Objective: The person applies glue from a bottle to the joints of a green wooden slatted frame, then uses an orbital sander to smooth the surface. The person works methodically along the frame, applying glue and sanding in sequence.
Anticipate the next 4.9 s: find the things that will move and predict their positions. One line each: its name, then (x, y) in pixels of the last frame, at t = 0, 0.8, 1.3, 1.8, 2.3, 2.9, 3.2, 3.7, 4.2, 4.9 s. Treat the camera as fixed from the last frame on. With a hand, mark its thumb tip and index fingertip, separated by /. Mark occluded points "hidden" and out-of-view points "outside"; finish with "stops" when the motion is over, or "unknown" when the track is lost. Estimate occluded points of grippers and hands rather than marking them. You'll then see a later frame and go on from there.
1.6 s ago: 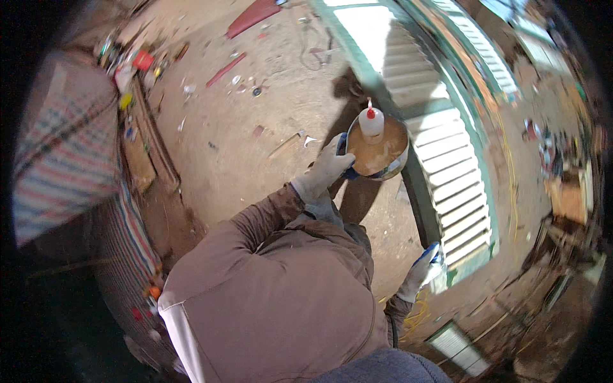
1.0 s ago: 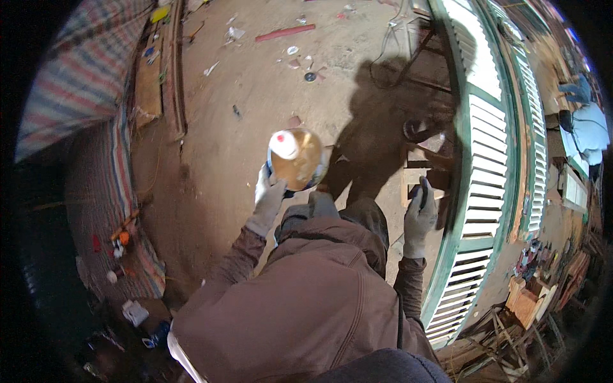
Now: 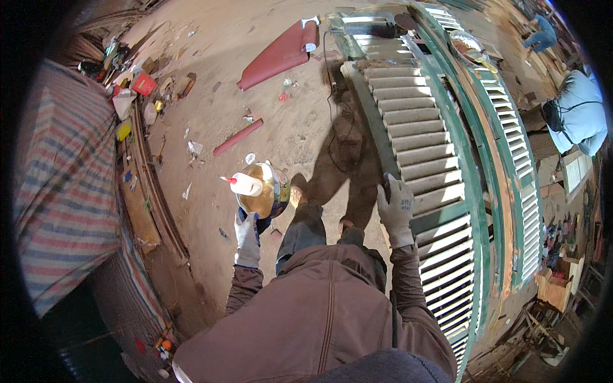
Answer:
round tub of filler with white glue bottle: (262, 190) (285, 56) (349, 24) (354, 12) stops
electric sander with yellow-rimmed disc: (375, 29) (375, 29) (375, 29) (375, 29) (384, 31) (351, 115) (298, 216) (302, 270) (372, 251) (383, 250)
black power cord: (331, 144) (331, 144) (331, 144) (331, 144) (331, 144) (288, 150) (345, 149) (226, 241) (257, 273) (259, 282)
left hand: (253, 212)/(251, 199) (268, 65)/(271, 60) (337, 23)/(339, 22) (354, 28)/(357, 14) (375, 41)/(377, 35) (316, 123)/(339, 130) (261, 209)/(273, 214) (264, 260)/(285, 270) (361, 247)/(341, 247) (378, 250)/(362, 259)
right hand: (380, 187)/(388, 176) (395, 158)/(398, 167) (391, 163)/(394, 168) (283, 147)/(281, 151) (271, 151)/(270, 156) (323, 168)/(343, 206) (324, 227)/(331, 260) (334, 285)/(331, 299) (378, 232)/(393, 266) (382, 233)/(400, 263)

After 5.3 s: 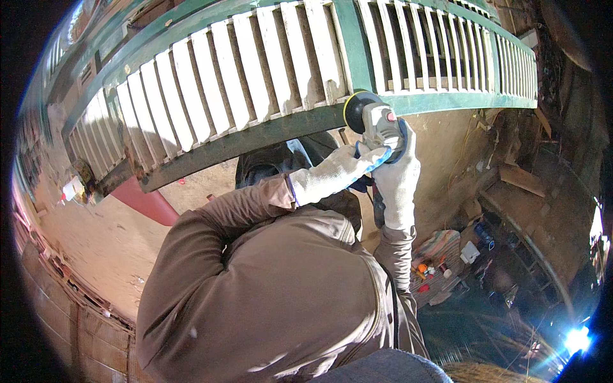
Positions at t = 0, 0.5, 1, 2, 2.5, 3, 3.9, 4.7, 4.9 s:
electric sander with yellow-rimmed disc: (382, 144) (386, 151) (403, 149) (475, 134) (433, 128) (486, 124) (463, 123) (501, 117) (501, 117)
black power cord: hidden hidden hidden (463, 182) (469, 176) (475, 170) hidden (485, 167) (484, 167)
left hand: (384, 154)/(383, 162) (387, 165)/(390, 168) (411, 159)/(406, 168) (479, 144)/(478, 147) (431, 151)/(436, 141) (496, 133)/(495, 130) (460, 139)/(462, 131) (506, 126)/(504, 123) (505, 125)/(504, 124)
right hand: (361, 144)/(401, 120) (367, 152)/(406, 132) (387, 150)/(423, 134) (467, 139)/(485, 120) (436, 138)/(448, 107) (481, 127)/(494, 110) (467, 132)/(477, 108) (498, 119)/(508, 107) (498, 119)/(508, 107)

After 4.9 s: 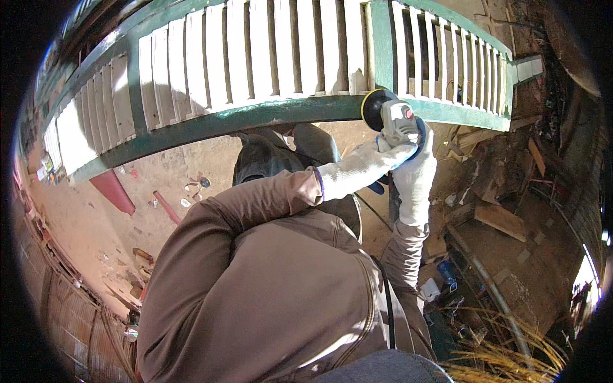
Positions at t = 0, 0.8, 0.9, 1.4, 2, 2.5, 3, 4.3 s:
electric sander with yellow-rimmed disc: (399, 135) (398, 134) (401, 135) (398, 131) (399, 145) (398, 148) (398, 116) (396, 106)
black power cord: (374, 211) (370, 211) (371, 214) (370, 210) (370, 223) (380, 226) (363, 198) (351, 184)
left hand: (405, 149)/(412, 148) (407, 154)/(407, 156) (407, 153)/(412, 154) (401, 147)/(409, 149) (401, 163)/(404, 165) (396, 165)/(403, 162) (408, 130)/(412, 136) (401, 121)/(403, 130)
right hand: (383, 138)/(417, 118) (380, 136)/(417, 116) (383, 138)/(419, 120) (381, 133)/(417, 114) (381, 146)/(419, 131) (381, 150)/(419, 132) (378, 119)/(421, 102) (377, 105)/(418, 96)

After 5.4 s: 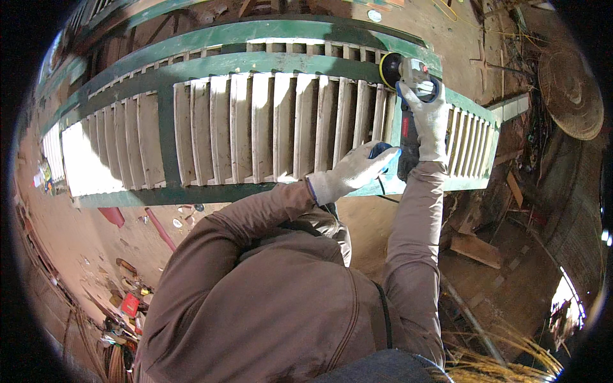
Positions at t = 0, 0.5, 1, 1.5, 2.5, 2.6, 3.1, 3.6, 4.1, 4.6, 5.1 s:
electric sander with yellow-rimmed disc: (411, 110) (413, 115) (417, 114) (412, 116) (392, 92) (383, 89) (328, 79) (278, 67) (235, 55) (211, 64) (217, 61)
black power cord: (385, 194) (386, 197) (390, 198) (393, 202) (387, 194) (385, 195) (358, 201) (337, 201) (308, 196) (292, 198) (288, 194)
left hand: (394, 153)/(393, 159) (393, 161)/(389, 165) (393, 170)/(387, 174) (391, 177)/(388, 175) (311, 167)/(317, 156) (276, 163)/(281, 151) (129, 212)/(126, 219) (166, 228)/(165, 228) (192, 237)/(191, 238) (171, 231)/(171, 231) (170, 225)/(170, 223)
right hand: (399, 85)/(423, 79) (404, 91)/(428, 87) (408, 88)/(429, 83) (404, 92)/(427, 86) (370, 68)/(398, 51) (360, 68)/(390, 48) (292, 65)/(325, 30) (233, 63)/(264, 19) (189, 64)/(213, 15) (172, 75)/(193, 27) (174, 63)/(203, 19)

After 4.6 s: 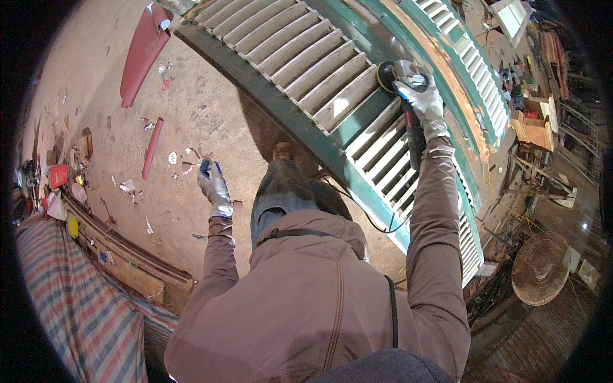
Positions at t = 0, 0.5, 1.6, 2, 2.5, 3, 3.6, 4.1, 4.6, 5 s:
electric sander with yellow-rimmed disc: (410, 107) (412, 109) (354, 31) (339, 15) outside outside outside (370, 12) (439, 205) (418, 316)
black power cord: (374, 224) (371, 220) (331, 180) (322, 170) (311, 156) (303, 145) (301, 140) (318, 134) (331, 190) (332, 282)
left hand: (214, 161)/(207, 160) (217, 156)/(214, 153) (204, 159)/(205, 158) (202, 160)/(201, 159) (199, 169)/(198, 169) (198, 173)/(198, 174) (201, 169)/(200, 171) (210, 167)/(210, 168) (298, 182)/(299, 167) (324, 234)/(326, 222)
right hand: (393, 85)/(417, 75) (401, 82)/(425, 79) (330, 9)/(359, 3) outside outside outside outside outside (464, 181)/(471, 182) (436, 311)/(438, 311)

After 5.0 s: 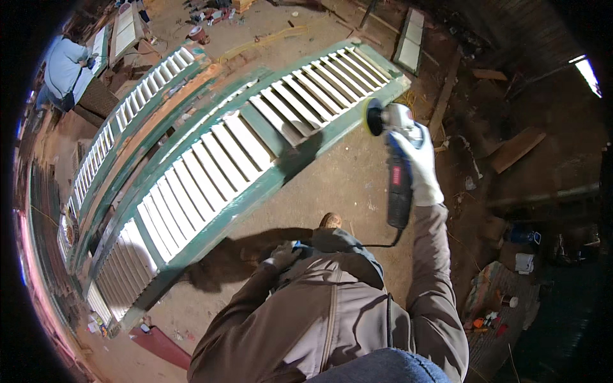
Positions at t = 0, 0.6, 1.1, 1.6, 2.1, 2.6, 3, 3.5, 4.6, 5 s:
electric sander with yellow-rimmed disc: (398, 163) (430, 161) (430, 135) (402, 105) (354, 81) (315, 76) (265, 123) (212, 207) (410, 76) (340, 65)
black power cord: (369, 245) (409, 234) (284, 289) (299, 240) (289, 244) (280, 272) (250, 315) outside (301, 253) (292, 225)
left hand: (302, 252)/(297, 243) (315, 226)/(298, 221) (312, 256)/(309, 265) (290, 236)/(289, 247) (263, 268)/(260, 273) (239, 356)/(235, 345) outside outside (250, 238)/(248, 252) (275, 231)/(270, 245)
right hand: (390, 135)/(402, 123) (431, 132)/(434, 131) (425, 107)/(427, 108) (385, 80)/(387, 70) (344, 57)/(325, 40) (298, 43)/(275, 26) (237, 93)/(211, 72) (184, 194)/(159, 165) (392, 57)/(395, 45) (317, 58)/(323, 46)

